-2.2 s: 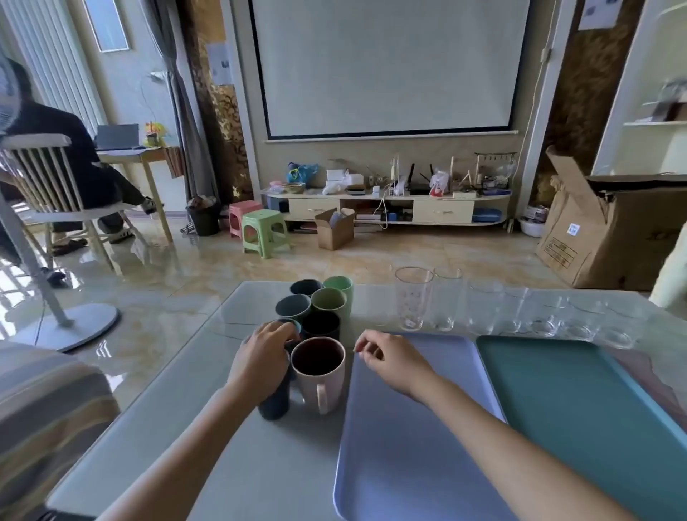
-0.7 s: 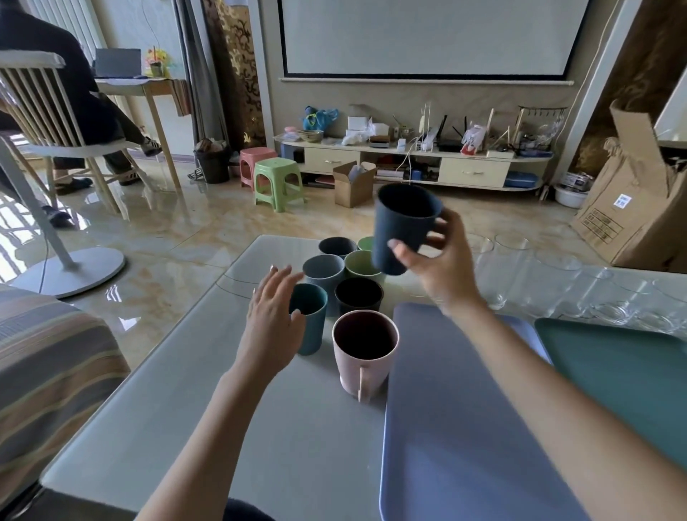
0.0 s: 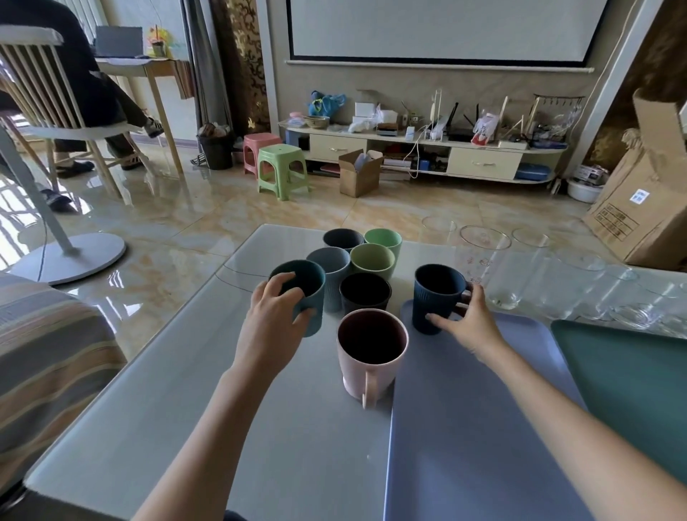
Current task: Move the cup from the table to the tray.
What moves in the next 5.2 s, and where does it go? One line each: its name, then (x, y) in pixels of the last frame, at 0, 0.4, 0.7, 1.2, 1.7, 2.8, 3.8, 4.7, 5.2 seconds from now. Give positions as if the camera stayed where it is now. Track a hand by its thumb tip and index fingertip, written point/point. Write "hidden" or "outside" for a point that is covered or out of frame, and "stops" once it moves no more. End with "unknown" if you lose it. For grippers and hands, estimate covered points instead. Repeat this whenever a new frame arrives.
teal ribbed cup: (302, 295) (323, 249) (420, 256) (468, 342) (449, 341) (463, 351) stops
pink mug with handle: (371, 354) (371, 354) (371, 354) (373, 357) (317, 343) (299, 330) stops
black cup: (365, 292) (365, 292) (365, 292) (365, 292) (365, 292) (402, 341) (436, 387) (444, 385) (444, 385)
olive green ribbed cup: (372, 260) (372, 260) (372, 260) (372, 260) (372, 260) (372, 260) (372, 260) (367, 276) (377, 250)
left hand: (307, 303)/(302, 296) (330, 261)/(315, 253) (421, 280)/(405, 257) (336, 336)/(328, 330) (274, 323)/(282, 323) (416, 362)/(421, 314) (435, 338)/(429, 340) (334, 279)/(336, 273) (353, 276)/(361, 229)
right hand: (426, 317)/(459, 284) (453, 312)/(454, 262) (391, 293)/(419, 236) (444, 371)/(469, 323) (425, 368)/(453, 324) (431, 345)/(413, 331) (456, 413)/(449, 405) (377, 271)/(373, 260) (406, 239)/(393, 237)

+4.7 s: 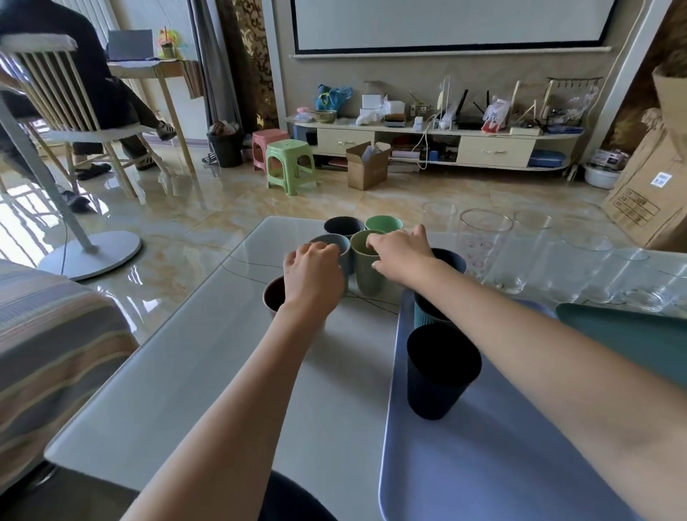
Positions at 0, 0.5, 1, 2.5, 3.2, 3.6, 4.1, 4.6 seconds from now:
olive green ribbed cup: (367, 261) (374, 233) (427, 397) (453, 445) stops
mint green cup: (383, 224) (383, 224) (383, 224) (378, 243) (418, 168) (522, 254) (501, 294) hidden
blue-gray ribbed cup: (335, 247) (335, 247) (335, 247) (337, 262) (334, 236) (415, 218) (461, 240) (542, 307)
left hand: (332, 263)/(335, 257) (349, 259)/(356, 211) (398, 375)/(401, 359) (336, 256)/(337, 258) (331, 240)/(337, 231) (406, 225)/(413, 210) (451, 245)/(460, 234) (523, 302)/(545, 280)
right hand: (377, 255)/(373, 245) (401, 220)/(389, 219) (482, 376)/(454, 376) (396, 240)/(377, 219) (433, 179)/(432, 172) (545, 267)/(538, 255) (511, 294)/(509, 252) (519, 330)/(549, 298)

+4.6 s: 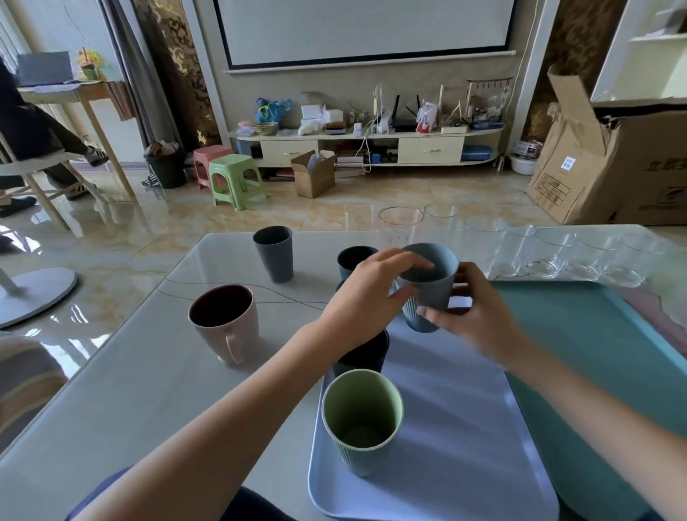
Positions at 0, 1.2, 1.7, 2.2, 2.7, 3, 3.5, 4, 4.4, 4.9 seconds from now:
pink mug with handle: (225, 322) (225, 322) (207, 307) (227, 308) (297, 215) (343, 220) (525, 281) (505, 447) (454, 443) (450, 428)
dark gray ribbed cup: (275, 252) (275, 252) (268, 257) (366, 202) (444, 347) (431, 358) (435, 354) stops
left hand: (412, 284)/(427, 262) (212, 302)/(207, 272) (251, 335)/(243, 329) (223, 294)/(229, 296) (294, 220)/(294, 224) (338, 231)/(339, 234) (502, 314)/(513, 296) (432, 348)/(439, 342) (425, 346)/(430, 347) (397, 302)/(413, 302)
right hand: (419, 309)/(439, 278) (274, 252)/(261, 229) (281, 252)/(274, 249) (401, 220)/(386, 197) (481, 370)/(451, 351) (448, 382)/(424, 345) (480, 339)/(540, 250) (504, 518)/(494, 388) (454, 506)/(452, 393) (487, 503)/(467, 399)

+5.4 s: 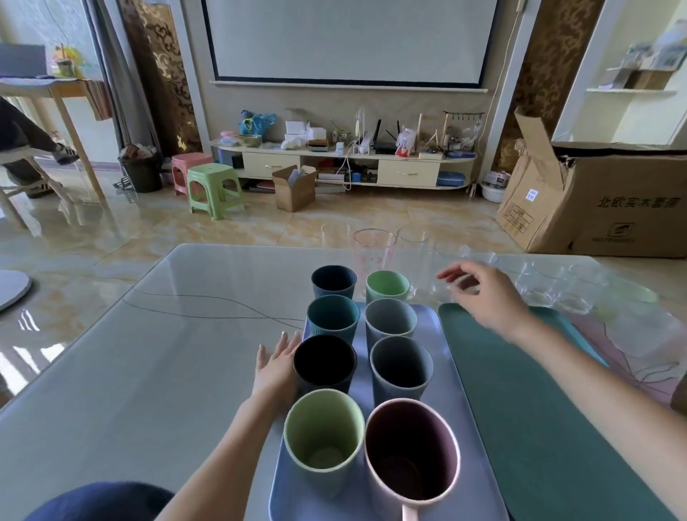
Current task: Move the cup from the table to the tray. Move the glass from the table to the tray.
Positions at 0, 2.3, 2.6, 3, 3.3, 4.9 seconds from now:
patterned glass with pink rim: (374, 251) (434, 293) (432, 293) (436, 285) stops
tall clear glass: (338, 244) (338, 244) (338, 244) (338, 244) (336, 246) (444, 334)
right hand: (449, 288)/(437, 282) (449, 290)/(442, 293) (451, 294)/(431, 280) (366, 237)/(352, 230) (331, 247)/(333, 242) (463, 328)/(452, 331)

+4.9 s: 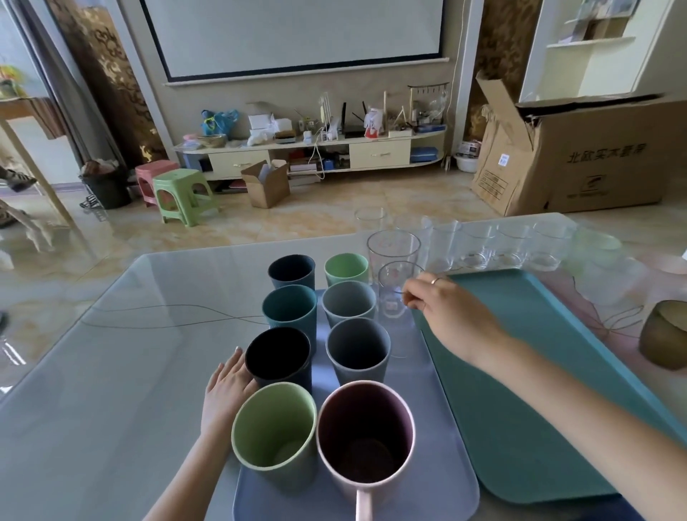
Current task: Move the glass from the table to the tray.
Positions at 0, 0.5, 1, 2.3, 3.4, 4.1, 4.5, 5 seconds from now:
tall clear glass: (371, 224) (371, 224) (373, 231) (427, 175) (417, 355) (421, 349) stops
frosted textured glass: (438, 243) (438, 243) (438, 243) (438, 243) (438, 243) (438, 243) (429, 249) (437, 176)
right hand: (420, 300)/(408, 304) (399, 287)/(400, 269) (354, 219)/(361, 212) (465, 149)/(461, 153) (437, 342)/(439, 350) (467, 221)/(428, 211) (419, 232)/(413, 238) (460, 167)/(453, 174)

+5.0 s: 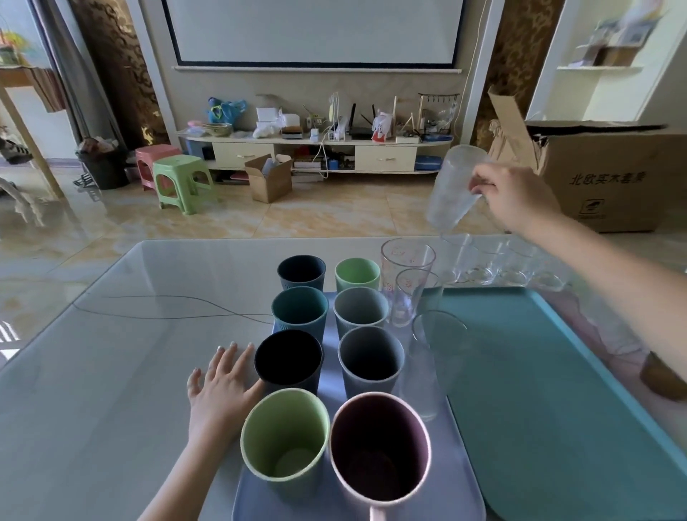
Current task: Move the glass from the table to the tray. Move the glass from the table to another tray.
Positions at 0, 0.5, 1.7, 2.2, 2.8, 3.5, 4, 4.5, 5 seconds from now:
frosted textured glass: (455, 189) (559, 354) (341, 360) stops
lavender tray: (338, 385) (338, 385) (338, 385) (333, 378) (308, 339) (276, 317) (289, 327) stops
teal green tray: (553, 392) (553, 392) (553, 392) (553, 392) (553, 392) (553, 392) (553, 392) (534, 389) (475, 394)
left hand: (266, 374)/(250, 339) (238, 386)/(251, 367) (197, 454)/(213, 432) (236, 468)/(237, 491) (198, 433)/(210, 428) (175, 395)/(173, 402) (343, 458)/(314, 489) (474, 399)/(451, 359) (389, 399)/(402, 351)
right hand: (481, 183)/(472, 189) (623, 364)/(603, 374) outside (471, 513)/outside (416, 445)/(409, 483) (366, 406)/(362, 443) (507, 395)/(496, 372) (580, 407)/(574, 376) (518, 408)/(511, 395)

